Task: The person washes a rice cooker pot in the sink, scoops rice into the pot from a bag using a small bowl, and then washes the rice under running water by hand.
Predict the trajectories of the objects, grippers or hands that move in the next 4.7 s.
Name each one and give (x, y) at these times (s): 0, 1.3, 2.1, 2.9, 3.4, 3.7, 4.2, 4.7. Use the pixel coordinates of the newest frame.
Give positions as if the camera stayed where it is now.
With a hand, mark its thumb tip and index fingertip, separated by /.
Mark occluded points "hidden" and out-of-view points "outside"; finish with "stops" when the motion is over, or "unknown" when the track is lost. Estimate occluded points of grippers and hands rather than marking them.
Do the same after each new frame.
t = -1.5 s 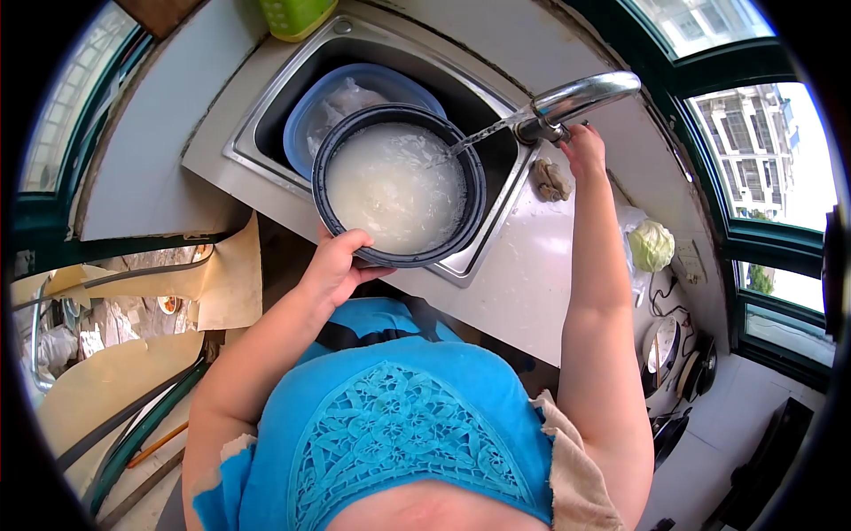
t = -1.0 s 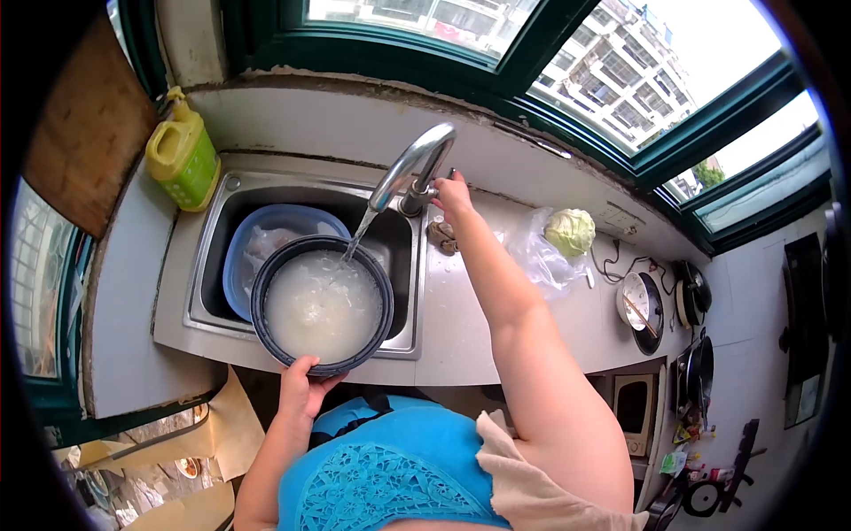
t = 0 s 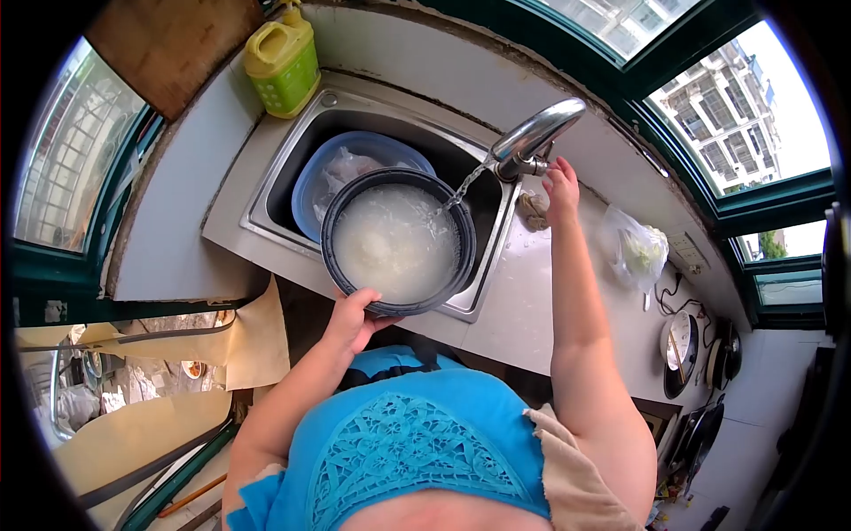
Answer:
black rice cooker pot: (398, 242) (548, 311) (561, 321) stops
left hand: (376, 292)/(383, 283) (513, 338)/(518, 327) (499, 338)/(495, 323) (455, 330)/(459, 323) (446, 335)/(452, 327) (444, 334)/(451, 328) (430, 336)/(437, 330) unknown
right hand: (551, 170)/(556, 156) (585, 346)/(585, 349) (571, 321)/(584, 305) (553, 354)/(539, 346) (566, 320)/(559, 297) (552, 363)/(541, 344) (549, 299)/(542, 285) (545, 363)/(533, 356)

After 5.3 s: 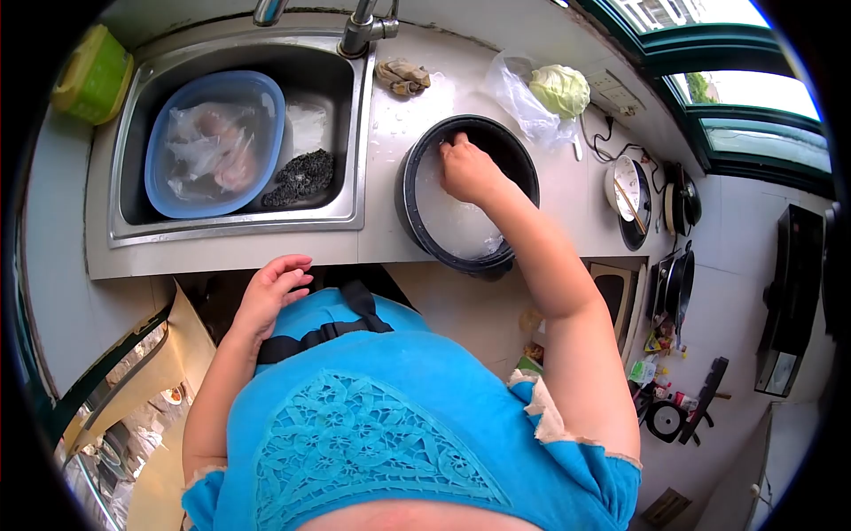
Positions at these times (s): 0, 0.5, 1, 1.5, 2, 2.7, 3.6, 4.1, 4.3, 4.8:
black rice cooker pot: (468, 194) (468, 194) (468, 194) (468, 194) (468, 194) (468, 194) (461, 188) (417, 156) (412, 155) (436, 165)
left hand: (299, 272)/(308, 261) (312, 263)/(321, 253) (309, 264)/(318, 253) (309, 263)/(320, 252) (301, 264)/(310, 253) (306, 259)/(315, 249) (398, 208)/(401, 213) (334, 190)/(347, 196) (328, 190)/(343, 195) (374, 188)/(373, 188)
right hand: (447, 167)/(447, 156) (472, 248)/(446, 243) (476, 189)/(460, 166) (438, 238)/(425, 228) (478, 217)/(471, 190) (475, 210)/(470, 184) (527, 142)/(532, 159) (473, 85)/(483, 98) (468, 85)/(480, 98) (503, 126)/(507, 139)

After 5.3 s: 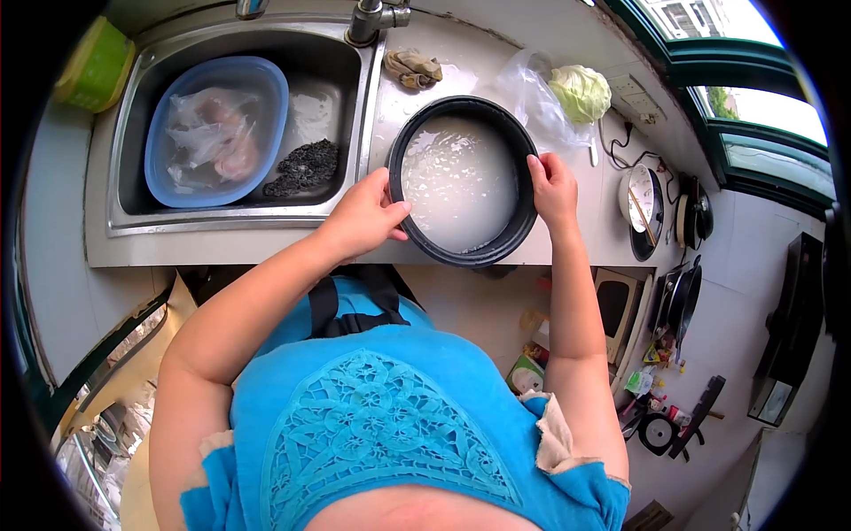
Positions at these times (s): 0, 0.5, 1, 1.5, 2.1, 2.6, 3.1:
left hand: (409, 204)/(405, 199) (375, 235)/(374, 224) (347, 247)/(352, 244) (342, 257)/(351, 253) (332, 252)/(346, 242) unknown
right hand: (533, 160)/(537, 164) (456, 156)/(456, 138) (472, 241)/(442, 242) (447, 164)/(423, 151) (442, 243)/(421, 227) (453, 184)/(438, 157) (454, 233)/(433, 228)

